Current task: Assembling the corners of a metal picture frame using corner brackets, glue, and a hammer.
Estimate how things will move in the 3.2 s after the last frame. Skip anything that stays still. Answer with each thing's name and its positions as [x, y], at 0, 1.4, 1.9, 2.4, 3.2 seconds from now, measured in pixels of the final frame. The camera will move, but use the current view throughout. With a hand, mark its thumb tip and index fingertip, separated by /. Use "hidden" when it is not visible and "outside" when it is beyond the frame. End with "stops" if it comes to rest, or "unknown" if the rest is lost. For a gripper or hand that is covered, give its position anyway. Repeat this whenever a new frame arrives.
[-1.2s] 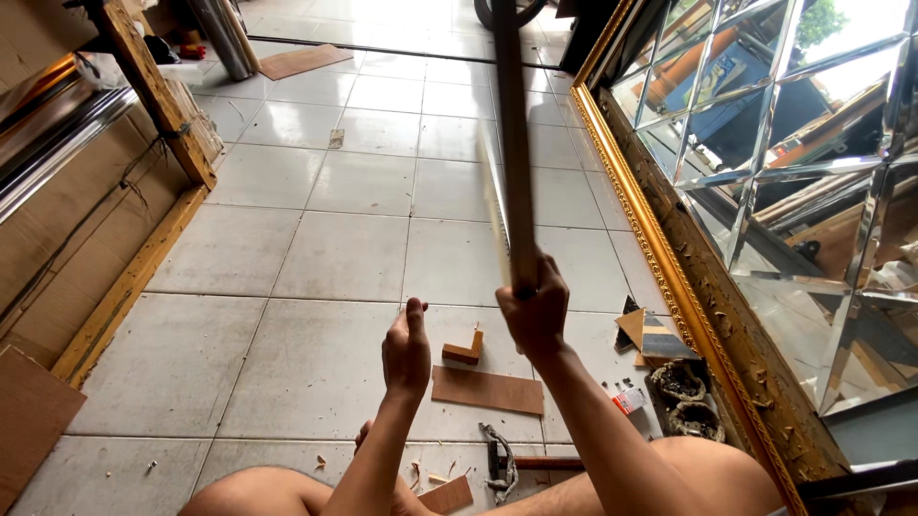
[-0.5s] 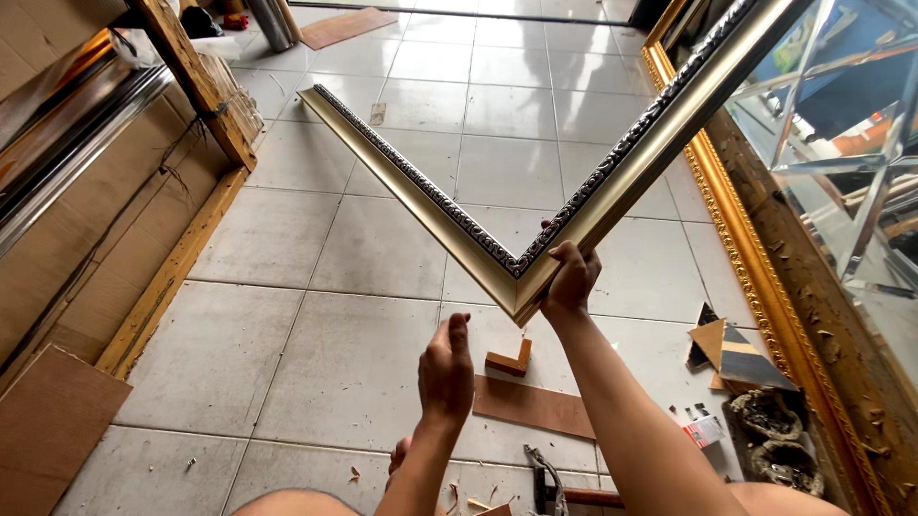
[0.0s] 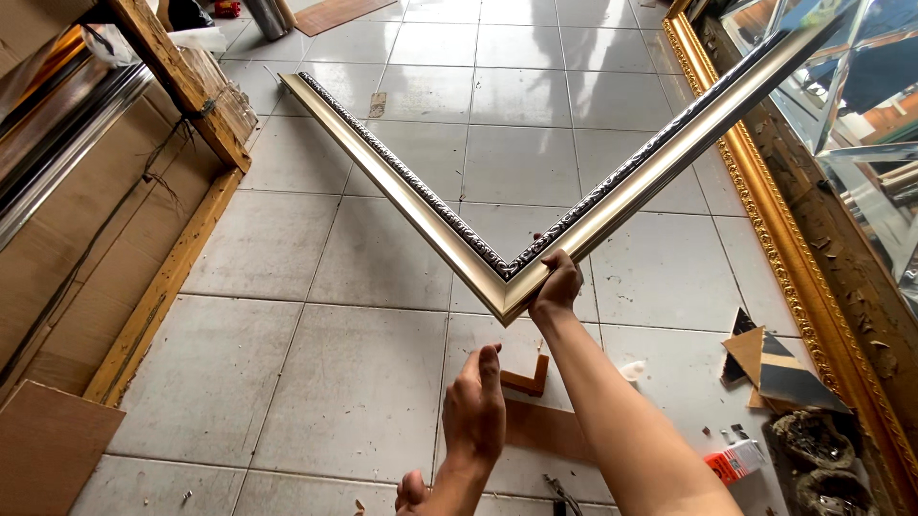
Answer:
L-shaped gold picture frame half: [505, 297] [487, 284] [487, 284] [487, 284] hidden
small L-shaped wooden corner block: [532, 383] [524, 424] outside outside hidden
left hand: [486, 350]/[502, 349] [493, 379]/[506, 410] [481, 442]/[481, 437] [491, 482]/[479, 456] outside
right hand: [544, 261]/[541, 244] [507, 443]/[520, 418] [526, 474]/[529, 455] [513, 452]/[513, 444] outside

